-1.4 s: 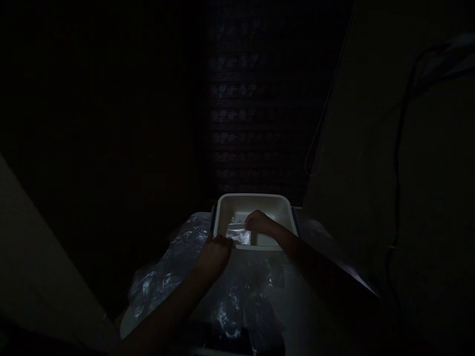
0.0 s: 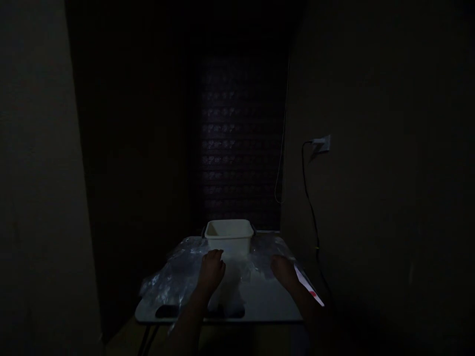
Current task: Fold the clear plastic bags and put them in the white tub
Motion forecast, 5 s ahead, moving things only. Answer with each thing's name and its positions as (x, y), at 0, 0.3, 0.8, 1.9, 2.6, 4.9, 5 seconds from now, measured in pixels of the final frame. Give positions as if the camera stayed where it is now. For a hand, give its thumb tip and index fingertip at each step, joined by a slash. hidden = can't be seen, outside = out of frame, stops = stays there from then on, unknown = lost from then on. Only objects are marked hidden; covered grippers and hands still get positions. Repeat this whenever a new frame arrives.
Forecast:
clear plastic bag: (266, 257) (266, 257) (263, 254) (257, 257) (256, 270) (258, 277) (258, 277)
left hand: (220, 260)/(223, 249) (235, 259)/(237, 256) unknown
right hand: (273, 262)/(270, 264) (271, 268)/(268, 263) (273, 256)/(270, 257) (267, 259)/(263, 259) (267, 253)/(267, 248) (273, 276)/(271, 270) (271, 274)/(268, 266)

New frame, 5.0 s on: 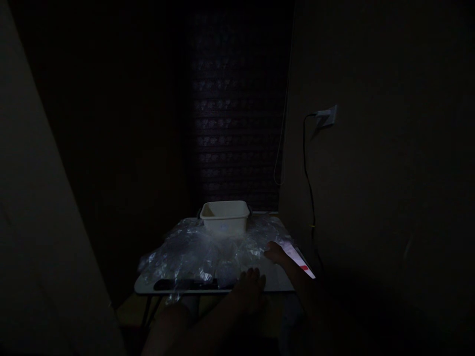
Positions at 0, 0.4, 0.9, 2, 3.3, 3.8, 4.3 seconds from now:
right hand: (266, 255)/(264, 248) (269, 247)/(261, 236) (256, 262)/(254, 262) (262, 254)/(258, 258) (261, 253)/(260, 255) (252, 244)/(251, 245) unknown

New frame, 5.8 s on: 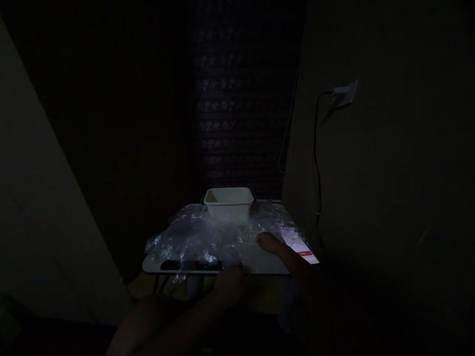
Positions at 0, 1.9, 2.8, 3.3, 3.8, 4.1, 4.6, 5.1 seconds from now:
left hand: (246, 276)/(243, 277) (247, 274)/(246, 261) (254, 282)/(255, 268) (257, 272)/(256, 274) (256, 273)/(258, 284) (255, 273)/(257, 284) (257, 279)/(257, 286) (257, 278)/(258, 286)
right hand: (260, 242)/(255, 244) (247, 236)/(245, 239) unknown

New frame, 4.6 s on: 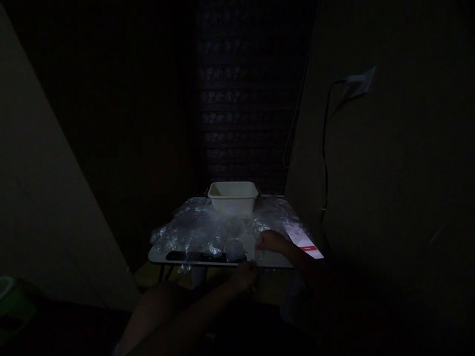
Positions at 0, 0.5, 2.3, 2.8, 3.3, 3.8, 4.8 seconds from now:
left hand: (261, 272)/(261, 279) (261, 271)/(262, 279) (257, 261)/(253, 277) (250, 281)/(261, 263) (244, 299)/(264, 268) (250, 297)/(265, 270) (265, 268)/(265, 254)
right hand: (257, 248)/(262, 245) (255, 241)/(262, 240) (258, 239)/(265, 239) (263, 244)/(270, 244) (263, 237)/(268, 238) (267, 237)/(270, 237) (300, 232)/(300, 235)

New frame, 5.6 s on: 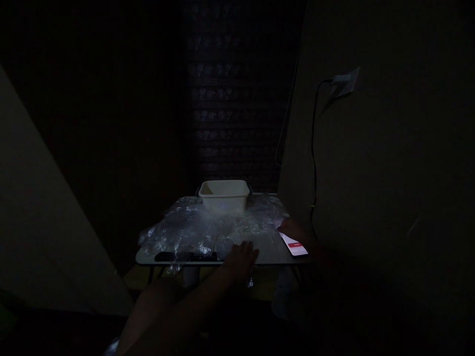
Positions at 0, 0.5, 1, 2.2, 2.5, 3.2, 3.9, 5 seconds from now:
left hand: (257, 268)/(259, 252) (282, 267)/(279, 250) (283, 266)/(281, 252) (255, 245)/(251, 239) (261, 247)/(255, 234) (266, 254)/(260, 242) (262, 253)/(260, 240) (241, 261)/(250, 252)
right hand: (279, 229)/(282, 233) (283, 230)/(280, 228) (279, 227)/(275, 222) (264, 234)/(262, 233) (266, 231)/(264, 237) (283, 248)/(274, 249) (283, 271)/(269, 251) (275, 256)/(270, 257)

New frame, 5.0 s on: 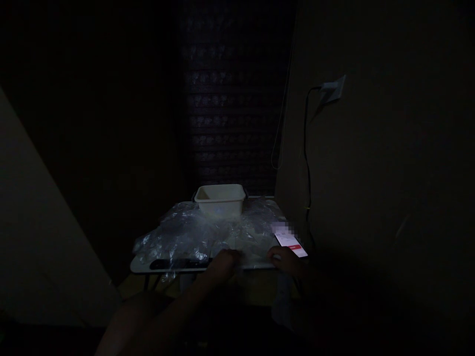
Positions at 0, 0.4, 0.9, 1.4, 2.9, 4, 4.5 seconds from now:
left hand: (237, 266)/(247, 257) (238, 265)/(246, 256) (239, 265)/(247, 260) (239, 265)/(246, 266) (237, 246)/(237, 255) (236, 257)/(236, 242) (235, 257)/(239, 243)
right hand: (272, 260)/(267, 261) (272, 259)/(266, 259) (274, 250)/(259, 247) (261, 242)/(251, 239) (269, 259)/(260, 242) (267, 246)/(264, 249) (266, 247)/(264, 244)

